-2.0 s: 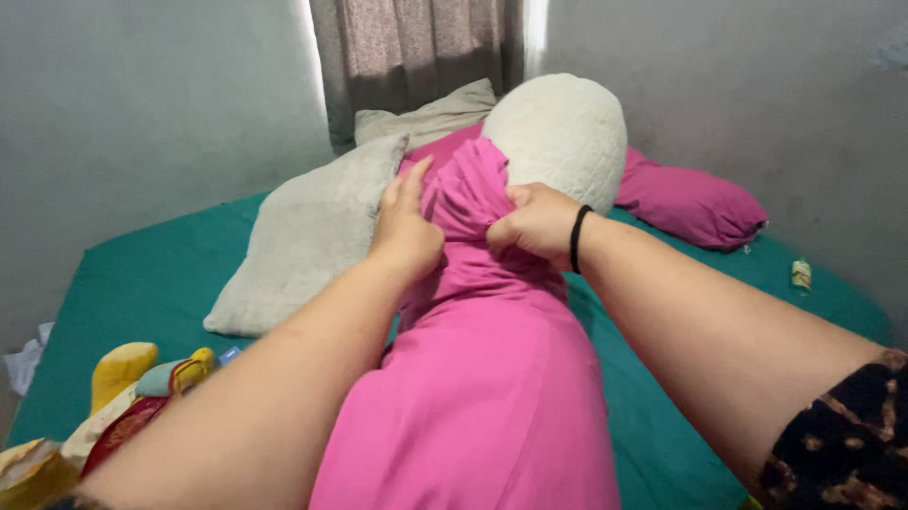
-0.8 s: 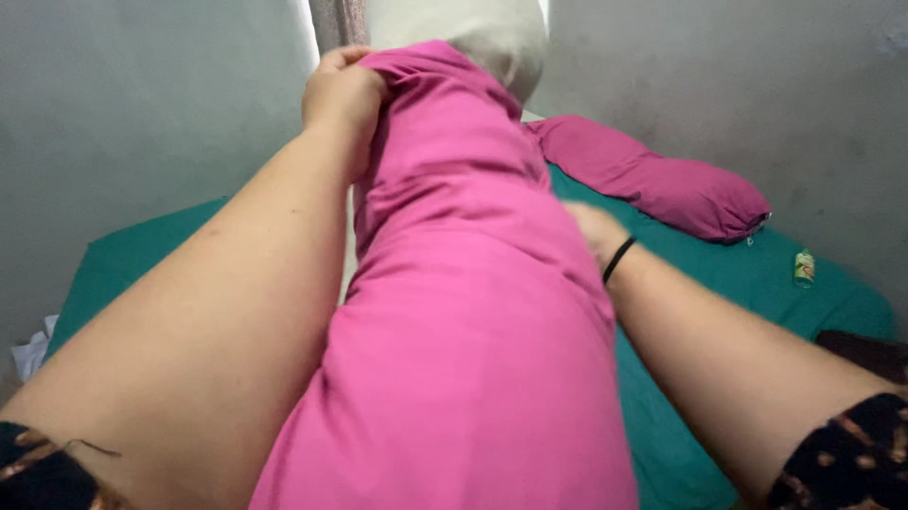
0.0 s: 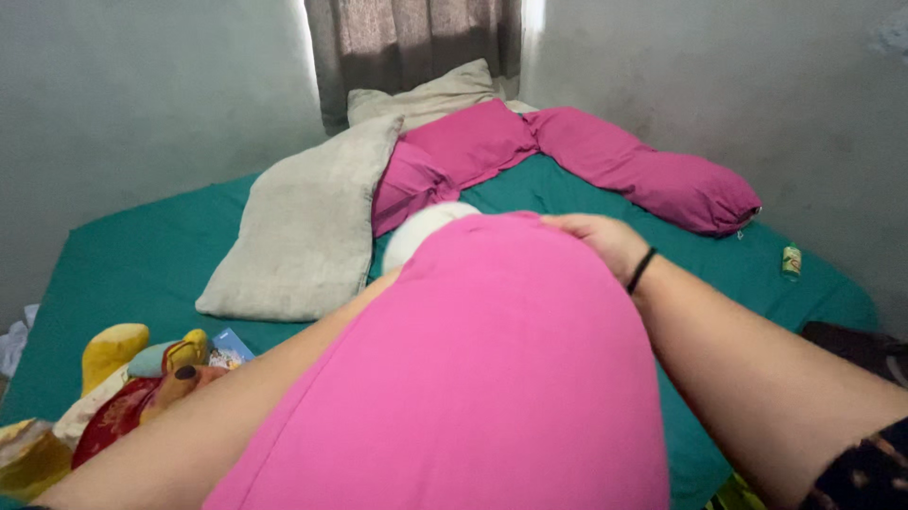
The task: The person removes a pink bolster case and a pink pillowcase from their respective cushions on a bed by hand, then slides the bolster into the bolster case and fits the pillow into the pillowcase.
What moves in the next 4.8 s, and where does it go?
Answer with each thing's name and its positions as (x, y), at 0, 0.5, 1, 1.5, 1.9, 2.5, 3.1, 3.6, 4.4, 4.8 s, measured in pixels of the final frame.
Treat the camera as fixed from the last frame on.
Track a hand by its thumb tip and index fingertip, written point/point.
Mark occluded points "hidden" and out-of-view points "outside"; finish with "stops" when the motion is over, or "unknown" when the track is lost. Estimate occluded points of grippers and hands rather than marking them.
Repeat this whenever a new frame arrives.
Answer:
pink bolster case: (475, 375) (489, 345) (479, 344) (519, 345) (532, 329) (493, 354) (496, 369) (453, 384) (485, 345) (519, 366)
white bolster: (426, 227) (448, 155) (442, 158) (445, 156) (463, 129) (478, 150) (447, 166) (473, 181) (474, 114) (495, 175)
left hand: (431, 277)/(449, 284) (458, 220)/(470, 227) (458, 200)/(468, 211) (483, 229)/(493, 201) (471, 237)/(483, 190) (493, 221)/(449, 216) (480, 260)/(489, 233) (426, 239)/(425, 237) (448, 221)/(432, 205) (495, 226)/(487, 218)
right hand: (551, 221)/(530, 239) (545, 258)/(526, 268) (545, 239)/(529, 246) (595, 255)/(577, 255) (587, 265)/(571, 260) (548, 272)/(531, 260) (515, 225)/(505, 196) (487, 274)/(477, 255) (536, 148)/(541, 140) (594, 256)/(579, 236)

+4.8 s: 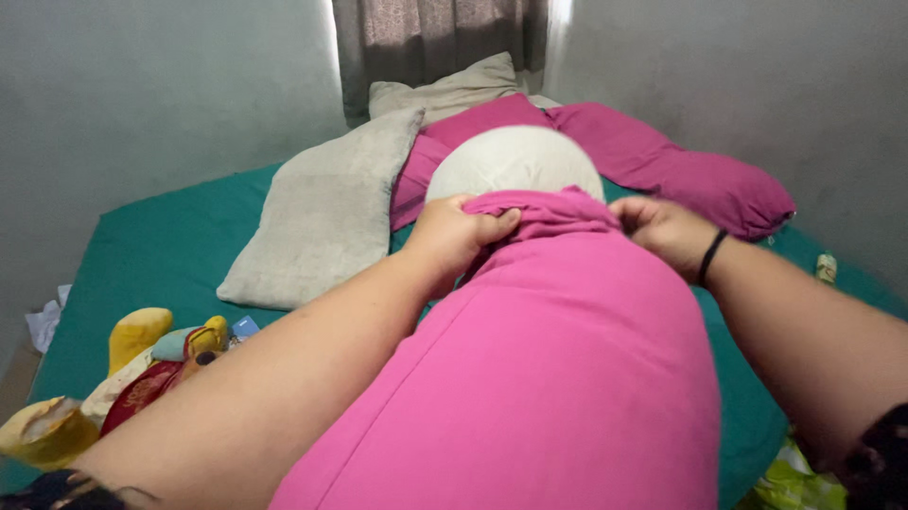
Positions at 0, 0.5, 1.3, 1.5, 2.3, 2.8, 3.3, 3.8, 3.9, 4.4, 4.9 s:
pink bolster case: (532, 361) (496, 369) (512, 358) (493, 359) (480, 369) (478, 397) (453, 381) (531, 313) (565, 305) (529, 380) (533, 392)
white bolster: (514, 164) (525, 195) (462, 192) (467, 192) (611, 201) (535, 283) (579, 278) hidden hidden hidden (559, 255)
left hand: (513, 217)/(504, 209) (462, 215)/(467, 222) (457, 248)/(481, 235) (436, 218)/(471, 232) (462, 276)/(463, 246) (440, 320)/(453, 299) (439, 274)/(455, 275) (481, 170)/(470, 166) (492, 168)/(483, 166) (500, 262)/(487, 248) (477, 291)/(500, 264)
right hand: (614, 250)/(598, 229) (587, 283)/(575, 278) (593, 254)/(574, 260) (608, 263)/(573, 267) (542, 252)/(561, 235) (595, 379)/(566, 336) (538, 322)/(552, 323) (599, 126)/(610, 125) (597, 136)/(610, 143) (557, 276)/(546, 253) (595, 349)/(583, 321)

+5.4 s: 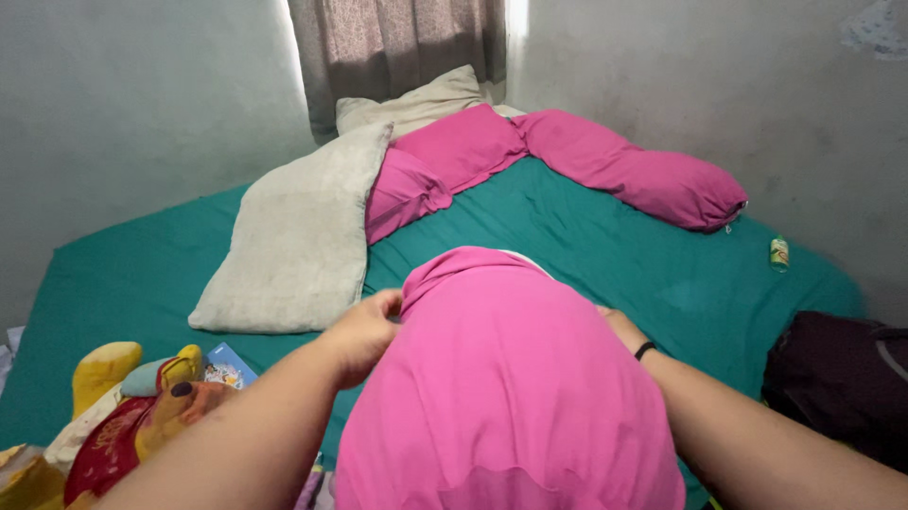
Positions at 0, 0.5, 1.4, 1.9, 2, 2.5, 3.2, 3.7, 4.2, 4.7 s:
pink bolster case: (504, 390) (524, 390) (571, 398) (536, 378) (517, 369) (439, 272) (388, 238) (375, 250) (363, 278) (386, 317)
white bolster: (525, 259) hidden hidden (571, 498) (556, 468) (467, 226) (456, 346) (411, 367) (461, 357) hidden
left hand: (433, 341)/(436, 300) (443, 319)/(451, 303) (530, 313)/(508, 289) (480, 264)/(459, 248) (461, 241)/(440, 223) (434, 159)/(446, 155) (326, 210)/(351, 208) (307, 245)/(340, 241) (312, 287)/(345, 294) (346, 317)/(358, 315)
right hand: (573, 310)/(546, 311) (565, 334)/(534, 344) (549, 311)/(546, 288) (655, 391)/(535, 247) (650, 433)/(543, 230) (453, 247)/(415, 185) (481, 189)/(453, 225) (475, 246)/(429, 280) (431, 278)/(419, 278) (439, 274)/(425, 279)

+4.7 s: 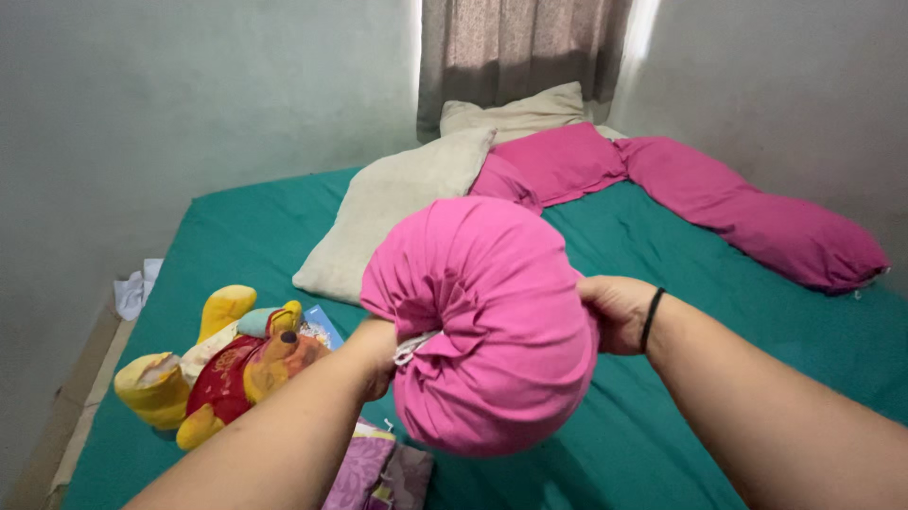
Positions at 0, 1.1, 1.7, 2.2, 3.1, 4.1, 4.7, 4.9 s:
pink bolster case: (482, 323) (516, 326) (532, 315) (571, 289) (483, 267) (543, 305) (549, 317) (543, 341)
white bolster: hidden hidden hidden hidden (569, 354) (332, 331) (331, 351) (327, 368)
left hand: (447, 316)/(454, 315) (486, 313)/(471, 280) (501, 276)/(472, 237) (529, 266)/(494, 242) (471, 255)/(408, 235) (394, 327)/(341, 306) (421, 368)/(382, 300) (426, 377)/(394, 303)
right hand: (546, 290)/(524, 292) (571, 256)/(549, 255) (565, 264)/(574, 246) (601, 220)/(614, 199) (494, 317)/(541, 194) (572, 208)/(582, 203) (590, 225)/(596, 219) (593, 255)/(597, 245)

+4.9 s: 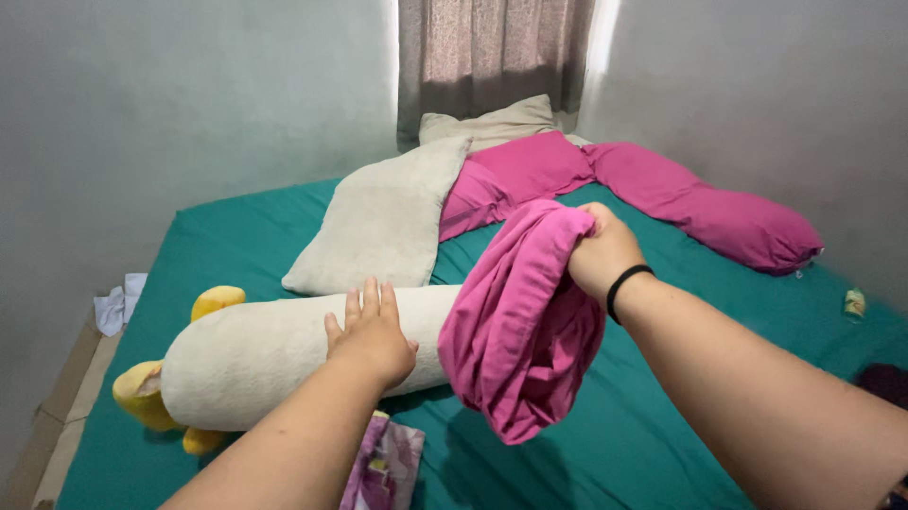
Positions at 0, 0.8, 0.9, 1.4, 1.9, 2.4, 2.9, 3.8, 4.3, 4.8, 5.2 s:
pink bolster case: (518, 319) (647, 456) (636, 457) outside outside outside outside outside outside hidden hidden
white bolster: (319, 351) (356, 382) stops
left hand: (413, 346)/(382, 283) (456, 481)/(421, 394) (445, 494)/(413, 400) outside/(416, 461) outside outside outside unknown
right hand: (553, 231)/(557, 223) (692, 388)/(675, 344) (695, 401)/(674, 361) outside outside outside outside outside outside outside (859, 491)/(893, 401)

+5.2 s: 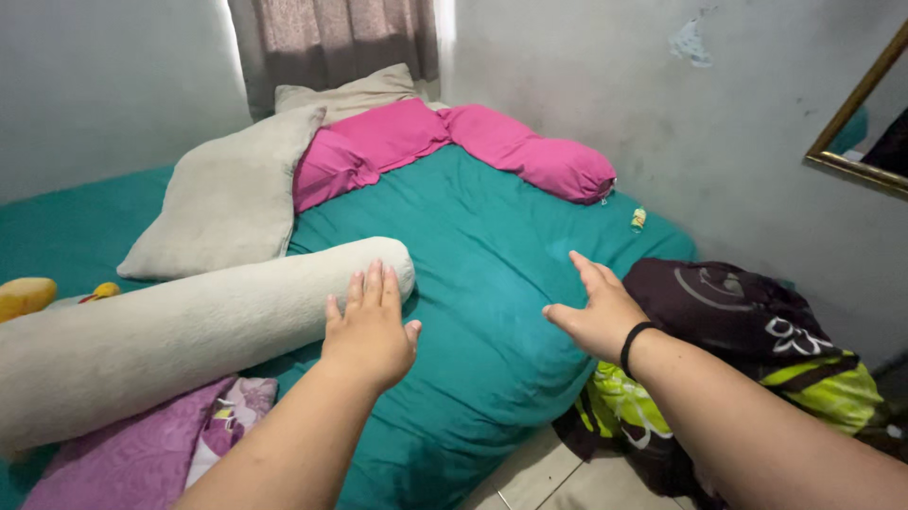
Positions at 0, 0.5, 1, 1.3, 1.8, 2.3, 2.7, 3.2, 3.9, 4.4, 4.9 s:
bolster in pink drawstring cover: (528, 152) (528, 152) (528, 152) (528, 152) (528, 152) (528, 152) (528, 152) (528, 152) (540, 159) (530, 155) (528, 173)
left hand: (416, 327)/(386, 270) (415, 266)/(393, 216) (433, 220)/(420, 175) (461, 188)/(449, 149) (518, 152)/(507, 119) unknown
right hand: (548, 312)/(576, 251) (517, 252)/(545, 202) (524, 222)/(558, 182) (538, 196)/(572, 159) (580, 172)/(608, 138) (593, 162)/(617, 131) (590, 170)/(611, 142) (587, 189)/(604, 162) (595, 192)/(605, 189) (563, 202)/(568, 195) (533, 183)/(542, 190)

